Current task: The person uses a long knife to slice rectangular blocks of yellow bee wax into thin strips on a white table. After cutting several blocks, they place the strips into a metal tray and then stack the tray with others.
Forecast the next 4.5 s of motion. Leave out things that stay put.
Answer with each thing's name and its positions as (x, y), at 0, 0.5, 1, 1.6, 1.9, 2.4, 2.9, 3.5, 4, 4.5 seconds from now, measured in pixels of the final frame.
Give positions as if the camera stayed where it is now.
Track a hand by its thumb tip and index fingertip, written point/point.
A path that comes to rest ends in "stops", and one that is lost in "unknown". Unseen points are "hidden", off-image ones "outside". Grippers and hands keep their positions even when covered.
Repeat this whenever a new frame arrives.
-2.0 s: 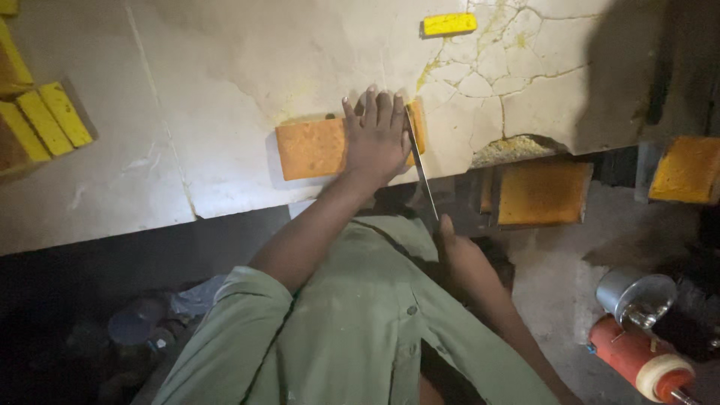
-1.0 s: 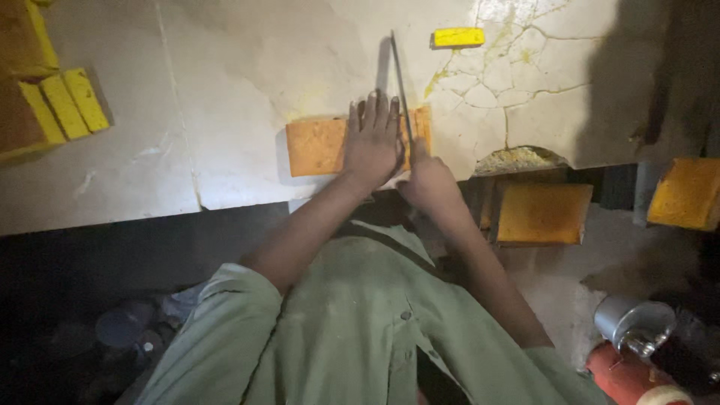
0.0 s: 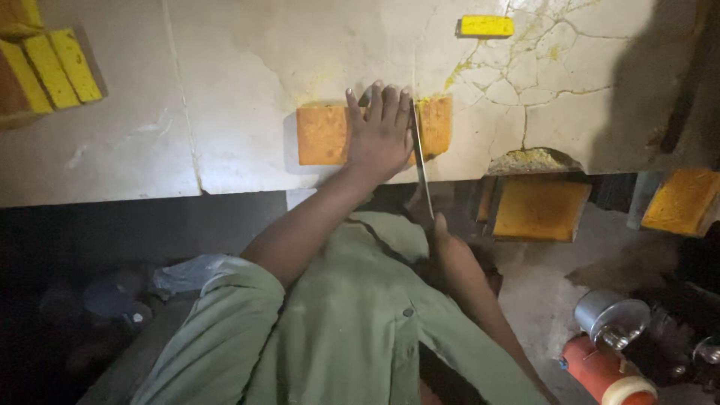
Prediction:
long knife: (423, 166) (411, 135) (401, 78) (398, 85) (409, 170) (390, 95) (389, 92) (388, 105) (386, 147) (387, 165)
left hand: (407, 133)/(402, 92) (403, 132)/(396, 90) (401, 127)/(390, 85) (401, 128)/(388, 86) (393, 134)/(383, 95) (386, 128)/(376, 89) (382, 131)/(375, 88) (380, 130)/(369, 89) (375, 136)/(364, 96) (370, 133)/(361, 93)
right hand: (422, 232)/(428, 220) (404, 224)/(422, 185) (400, 181)/(417, 143) (396, 179)/(415, 141) (401, 257)/(421, 219) (384, 200)/(407, 165) (388, 186)/(406, 149) (386, 196)/(405, 157) (387, 232)/(401, 194) (379, 247)/(400, 212)

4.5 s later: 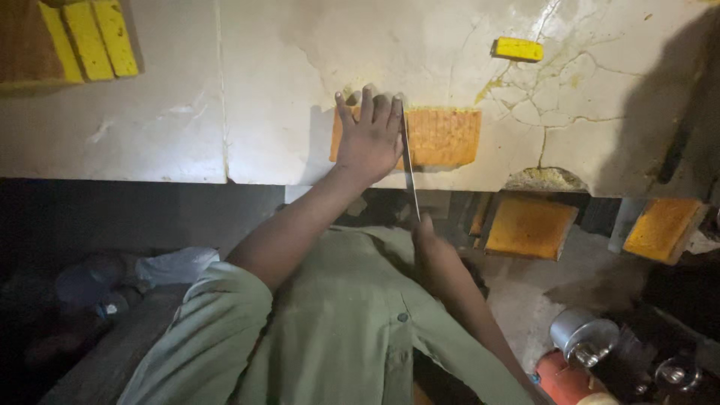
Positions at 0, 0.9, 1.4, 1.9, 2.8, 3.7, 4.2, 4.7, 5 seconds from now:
long knife: (411, 171) (396, 129) (396, 172) (387, 80) (391, 175) (378, 127) (380, 173) (366, 120) (369, 121)
left hand: (398, 139)/(394, 99) (392, 135)/(384, 95) (384, 133)/(378, 92) (384, 129)/(379, 87) (377, 136)/(373, 94) (374, 133)/(367, 91) (366, 135)/(361, 92) (362, 128)/(354, 83) (360, 128)/(353, 82)
right hand: (397, 250)/(419, 217) (392, 214)/(409, 174) (385, 247)/(409, 205) (379, 180)/(395, 148) (371, 257)/(396, 208) (378, 211)/(388, 188) (372, 256)/(389, 222) (359, 223)/(381, 169) (369, 210)/(386, 184)

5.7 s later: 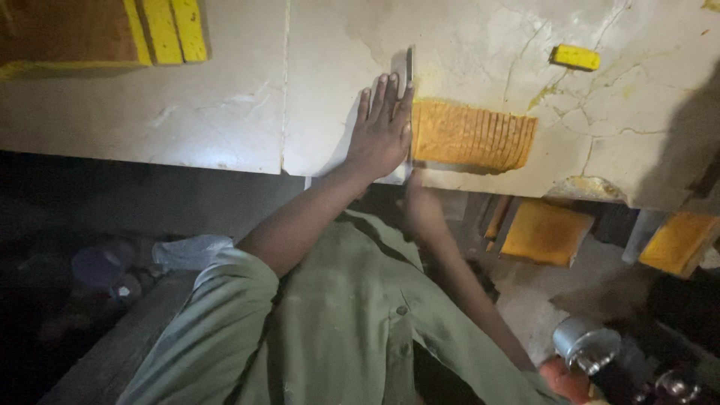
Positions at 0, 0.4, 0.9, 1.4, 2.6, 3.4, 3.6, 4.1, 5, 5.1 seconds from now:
long knife: (411, 115) (413, 164) (419, 75) (400, 139) (548, 163) (526, 102) (526, 78) (386, 3) (331, 81) (382, 108)
orange-topped rectangular block: (461, 135) (461, 135) (461, 135) (461, 135) (461, 135) (454, 124) (454, 122) (343, 93) (43, 110) (43, 110)
left hand: (404, 126)/(407, 81) (401, 127)/(402, 84) (394, 126)/(391, 81) (392, 128)/(397, 87) (439, 130)/(446, 101) (453, 119)/(458, 78) (392, 164)/(373, 128) (306, 151)/(269, 119) (201, 28)/outside (345, 74)/outside
right hand: (402, 195)/(413, 180) (398, 228)/(417, 196) (394, 178)/(418, 145) (384, 229)/(409, 192) (506, 237)/(520, 221) (527, 173)/(533, 166) (529, 157)/(522, 158) (414, 100)/(411, 80) (388, 130)/(389, 106) (431, 170)/(437, 138)

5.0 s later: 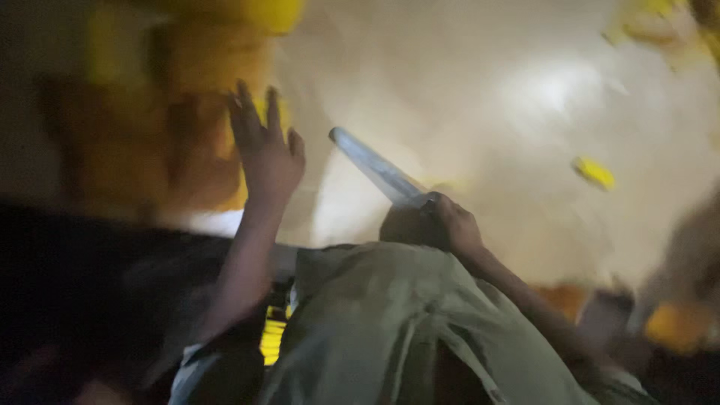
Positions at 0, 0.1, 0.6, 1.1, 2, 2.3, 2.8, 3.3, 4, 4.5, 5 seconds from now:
long knife: (380, 171) (421, 199) (553, 182) (606, 205) (697, 243) stops
small yellow strip: (595, 173) (595, 173) (600, 179) (668, 12) stops
metal tray with yellow slab: (559, 301) (559, 301) (559, 301) (559, 301) (559, 301) (559, 301) (559, 301) (541, 306) (515, 306) (584, 389) outside
left hand: (294, 139)/(270, 95) (399, 179)/(406, 130) (436, 221)/(441, 146) (427, 221)/(426, 148) (419, 197)/(435, 135) (458, 219)/(480, 187) (600, 279)/(628, 242) (612, 261)/(646, 245) (588, 255)/(620, 239) (619, 277)/(643, 260) outside
right hand: (426, 220)/(428, 200) (458, 258)/(466, 232) (612, 217)/(612, 200) (676, 33)/(666, 35) (581, 308)/(615, 313) (473, 369)/(473, 371) (503, 358)/(496, 358) (548, 334)/(546, 332) (546, 295)/(543, 294) outside/(648, 403) outside

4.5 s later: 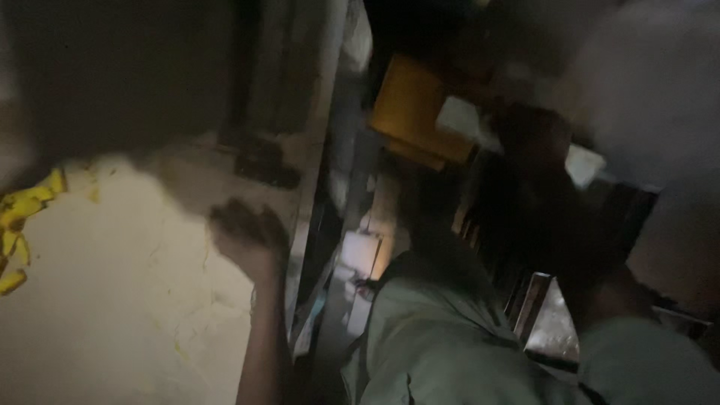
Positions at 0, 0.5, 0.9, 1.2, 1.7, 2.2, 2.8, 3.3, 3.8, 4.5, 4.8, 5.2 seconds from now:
long knife: (207, 132) (207, 132) (207, 132) (207, 132) (207, 132) (207, 132) (207, 132) (194, 147) (190, 120) (161, 131) (86, 268) (128, 355)
metal tray with yellow slab: (518, 137) (425, 318) outside (184, 374) (201, 358) (202, 362) (215, 351) (235, 316) (235, 318) (225, 320) (221, 299) (223, 302)
left hand: (269, 216)/(233, 210) outside outside (226, 394)/(213, 401) (229, 359)/(230, 361) (232, 357)/(233, 363) (238, 363)/(240, 361) outside outside outside outside (154, 404)/outside
right hand: (493, 119)/(494, 108) outside (220, 286)/(217, 253) (268, 177)/(256, 130) (227, 160)/(202, 121) (198, 153)/(171, 102) (178, 177)/(156, 153) (247, 204)/(248, 173) (218, 164)/(229, 145) (207, 169)/(217, 178) (148, 307)/(141, 297) (109, 375)/(107, 380)

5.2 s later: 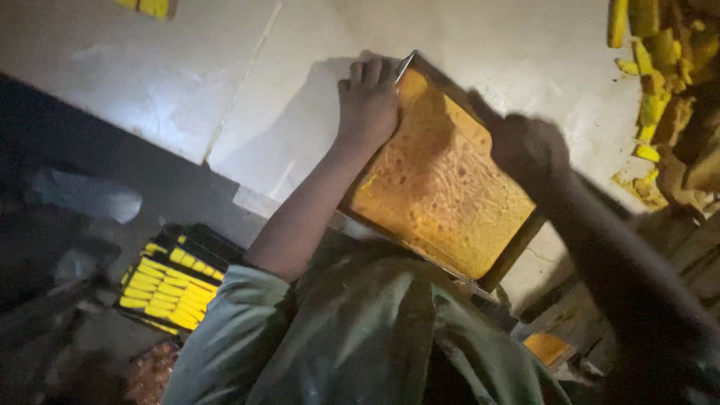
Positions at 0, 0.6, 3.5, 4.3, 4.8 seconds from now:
long knife: (472, 104) (536, 160) (486, 285) (370, 130) (352, 253)
metal tray with yellow slab: (439, 180) hidden (453, 191) stops
right hand: (500, 134)/(480, 97) (574, 177)/(555, 152) (506, 296)/(501, 264) (363, 165)/(366, 119) (347, 275)/(351, 245)

